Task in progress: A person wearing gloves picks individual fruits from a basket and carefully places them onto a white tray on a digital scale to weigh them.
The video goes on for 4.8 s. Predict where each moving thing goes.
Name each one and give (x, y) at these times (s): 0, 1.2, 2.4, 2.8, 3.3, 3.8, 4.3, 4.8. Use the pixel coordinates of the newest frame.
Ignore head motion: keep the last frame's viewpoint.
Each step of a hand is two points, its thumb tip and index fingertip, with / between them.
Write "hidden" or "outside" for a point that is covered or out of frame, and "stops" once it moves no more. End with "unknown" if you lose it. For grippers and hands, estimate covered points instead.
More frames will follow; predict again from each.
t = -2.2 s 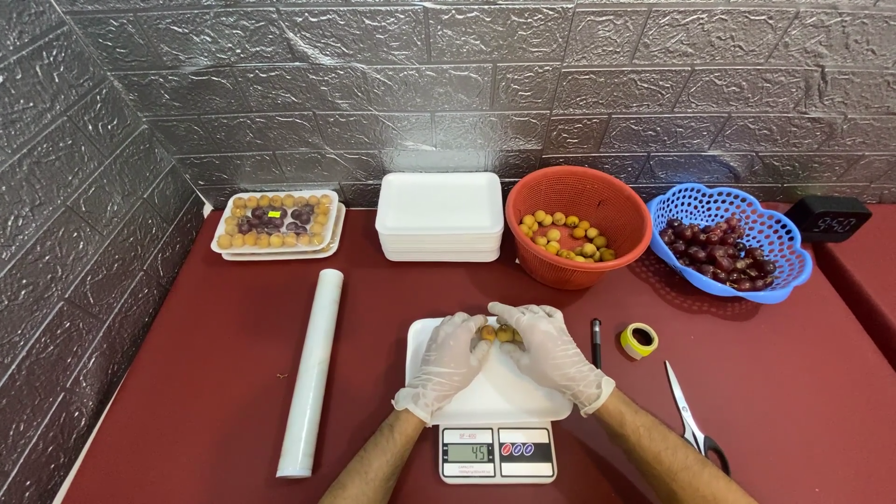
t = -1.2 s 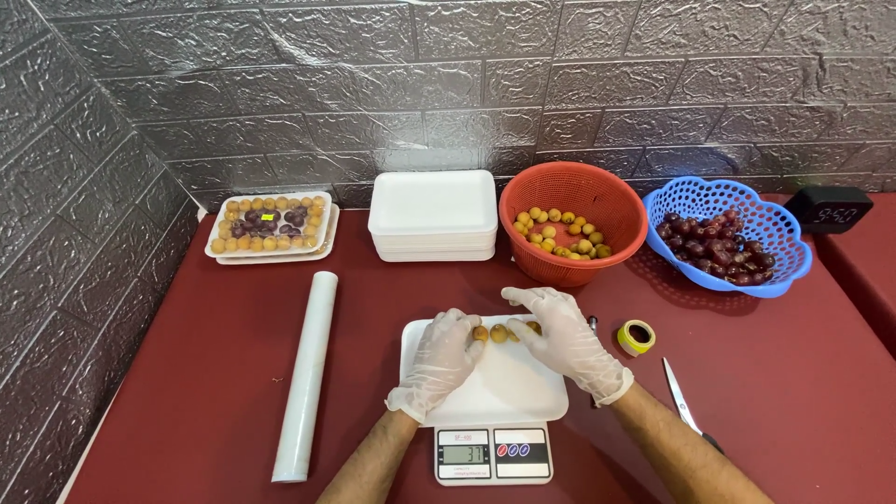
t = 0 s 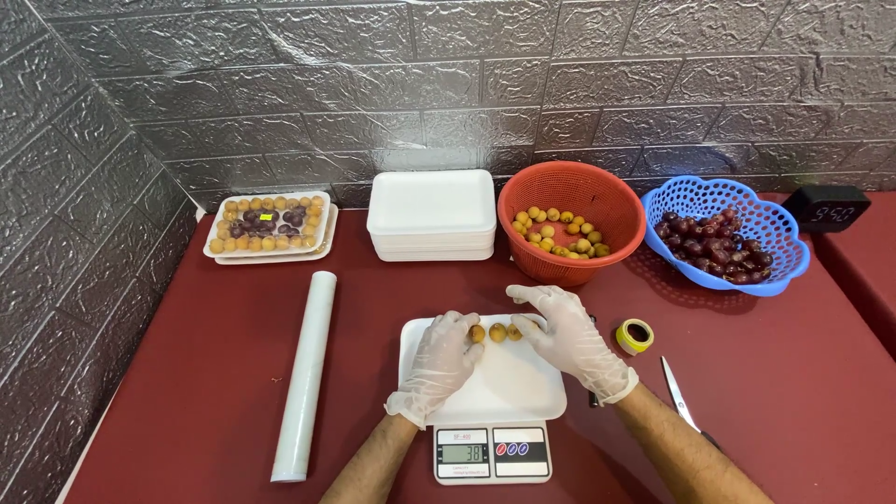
small round yellow-brown fruit: hidden hidden hidden hidden hidden (568, 218) (564, 205) (564, 199)
left hand: (481, 350)/(480, 322) (485, 330)/(480, 302) (557, 207)/(561, 216) (557, 222)/(560, 229) (554, 229)/(564, 227) (562, 228)/(568, 217) (561, 213)/(568, 208) (566, 208)/(567, 196)
right hand: (517, 321)/(510, 294) (524, 307)/(519, 282) (569, 224)/(566, 219) (569, 230)/(567, 227) (577, 226)/(570, 222) (571, 210)/(569, 213) (561, 215)/(562, 204) (563, 207)/(567, 194)

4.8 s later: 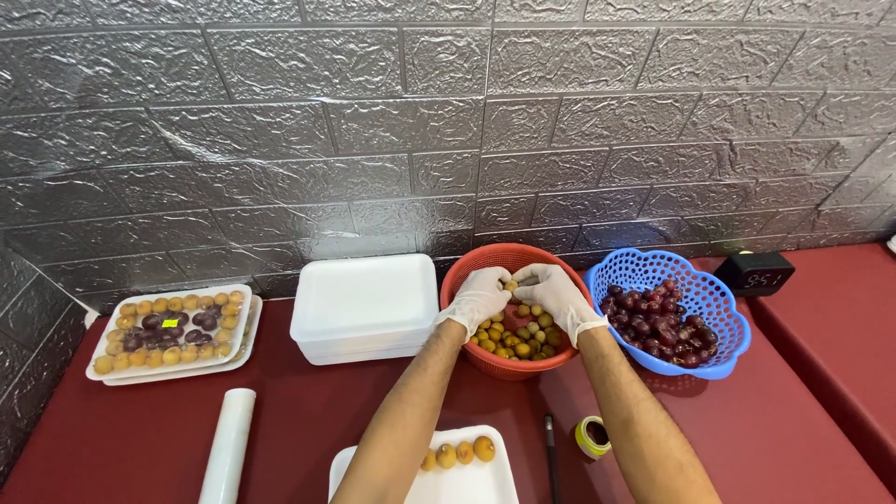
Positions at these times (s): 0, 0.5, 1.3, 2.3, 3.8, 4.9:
small round yellow-brown fruit: (511, 286) (508, 285) (441, 423) (403, 475) (404, 469) (404, 478)
left hand: (514, 296)/(514, 281) (510, 297)/(510, 279) (443, 430)/(446, 401) (406, 479)/(412, 454) (404, 475)/(409, 451) (420, 420)/(425, 402)
right hand: (510, 295)/(513, 279) (508, 299)/(507, 276) (441, 445)/(435, 410) (409, 493)/(403, 472) (419, 492)/(403, 450) (458, 408)/(445, 395)

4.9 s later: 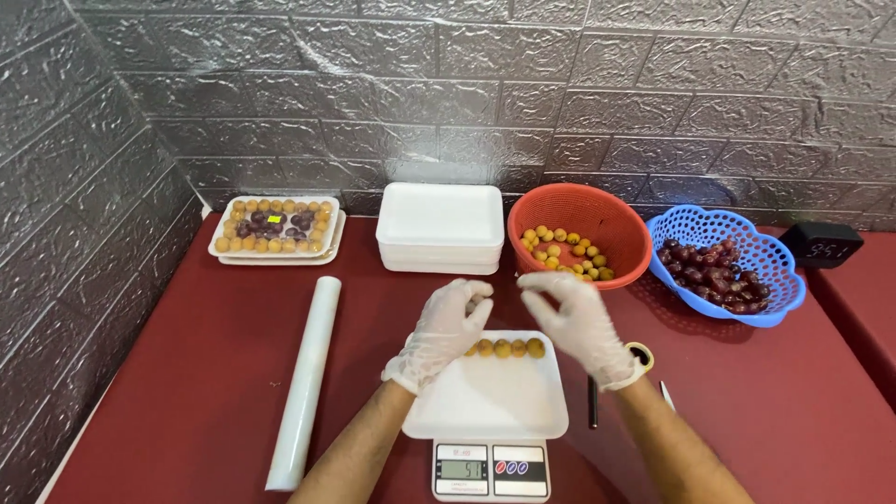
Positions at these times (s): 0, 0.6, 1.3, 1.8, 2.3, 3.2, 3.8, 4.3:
small round yellow-brown fruit: hidden hidden hidden hidden hidden (578, 231) (573, 223) (558, 237)
left hand: (489, 305)/(493, 294) (574, 233)/(578, 242) (577, 246)/(572, 254) (575, 249)/(560, 235) (573, 246)/(562, 258) (572, 232)/(583, 223) (571, 231)/(573, 222) (553, 244)/(557, 230)
right hand: (525, 294)/(516, 281) (597, 244)/(590, 238) (585, 255)/(585, 252) (589, 246)/(575, 243) (589, 246)/(575, 247) (579, 243)/(578, 227) (575, 231)/(573, 215) (558, 252)/(557, 228)

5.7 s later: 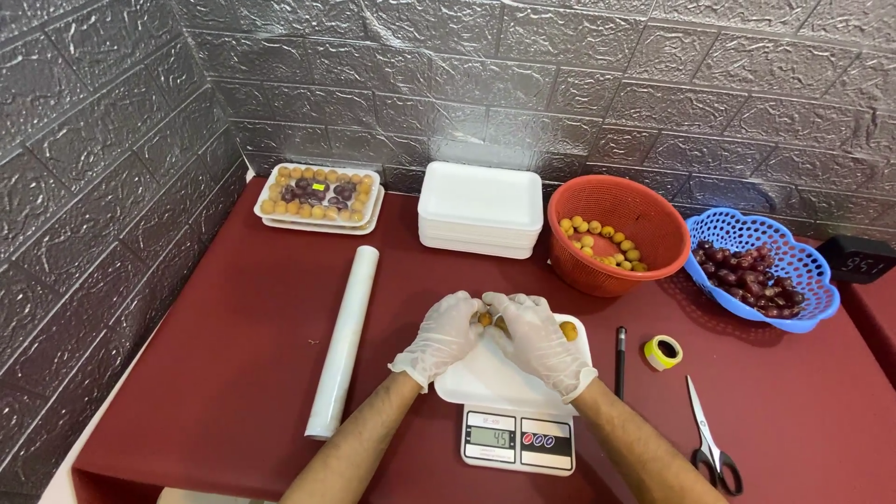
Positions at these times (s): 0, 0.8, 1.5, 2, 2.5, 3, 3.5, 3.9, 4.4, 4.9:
left hand: (481, 331)/(484, 315) (482, 333)/(482, 319) (492, 307)/(490, 288) (593, 225)/(593, 227) (617, 237)/(617, 242) (591, 233)/(597, 233) (584, 237)/(588, 232) (599, 226)/(597, 205) (601, 221)/(614, 212) (606, 221)/(609, 208)
right hand: (492, 334)/(490, 311) (495, 336)/(490, 309) (533, 296)/(529, 266) (640, 233)/(636, 221) (627, 247)/(615, 245) (630, 240)/(632, 240) (621, 236)/(614, 241) (614, 234)/(611, 229) (618, 226)/(618, 211) (613, 222)/(615, 205)

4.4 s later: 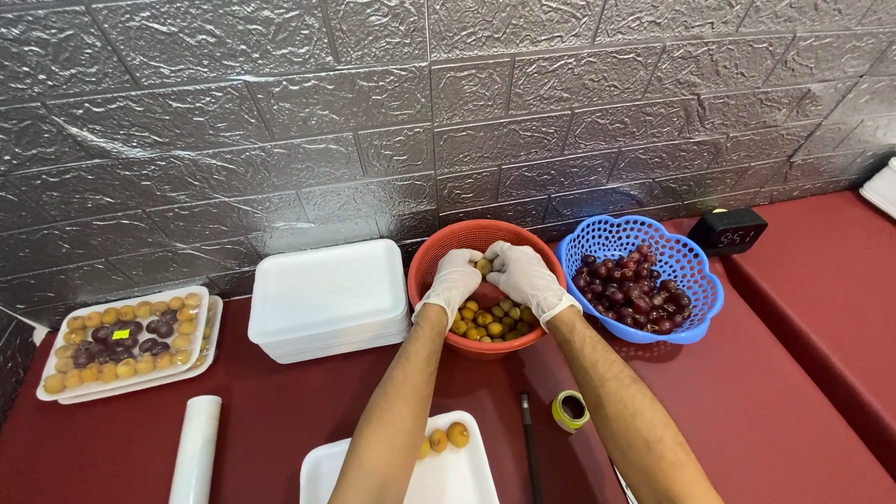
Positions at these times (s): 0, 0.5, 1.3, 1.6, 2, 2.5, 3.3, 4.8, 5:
small round yellow-brown fruit: (483, 266) (483, 263) (447, 305) (404, 360) (344, 443) (338, 467) (342, 466) hidden hidden
left hand: (475, 275)/(488, 258) (481, 272)/(482, 254) (444, 316)/(448, 292) (405, 372)/(409, 347) (348, 457)/(351, 428) (332, 469)/(341, 451) (320, 472)/(340, 456) (432, 327)/(443, 330) (461, 291)/(470, 297)
right hand: (491, 279)/(488, 260) (485, 277)/(484, 254) (448, 331)/(448, 298) (404, 389)/(399, 352) (343, 476)/(336, 437) (339, 496)/(332, 469) (356, 486)/(343, 457) (504, 297)/(497, 283) (508, 286)/(502, 274)

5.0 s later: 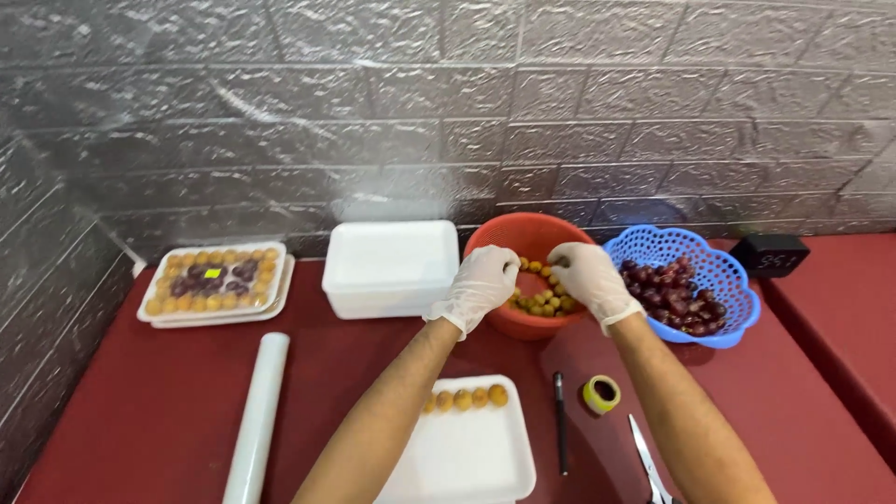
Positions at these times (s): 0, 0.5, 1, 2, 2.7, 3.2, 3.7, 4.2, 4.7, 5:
small round yellow-brown fruit: hidden hidden hidden hidden hidden (540, 278) (537, 271) (536, 255) (516, 261) (488, 289)
left hand: (515, 263)/(522, 271) (518, 260)/(524, 264) (515, 268)/(517, 270) (526, 289)/(535, 290) (523, 289)/(527, 290) (522, 294)/(525, 289) (519, 283)/(523, 271) (535, 255)/(535, 250) (513, 271)/(517, 256) (487, 301)/(487, 282)
right hand: (554, 269)/(548, 258) (539, 260)/(532, 256) (534, 258)/(529, 251) (553, 288)/(549, 285) (545, 280)/(545, 282) (547, 269)/(541, 276) (541, 277)/(535, 265) (537, 268)/(532, 250) (515, 278)/(516, 252) (489, 307)/(485, 279)

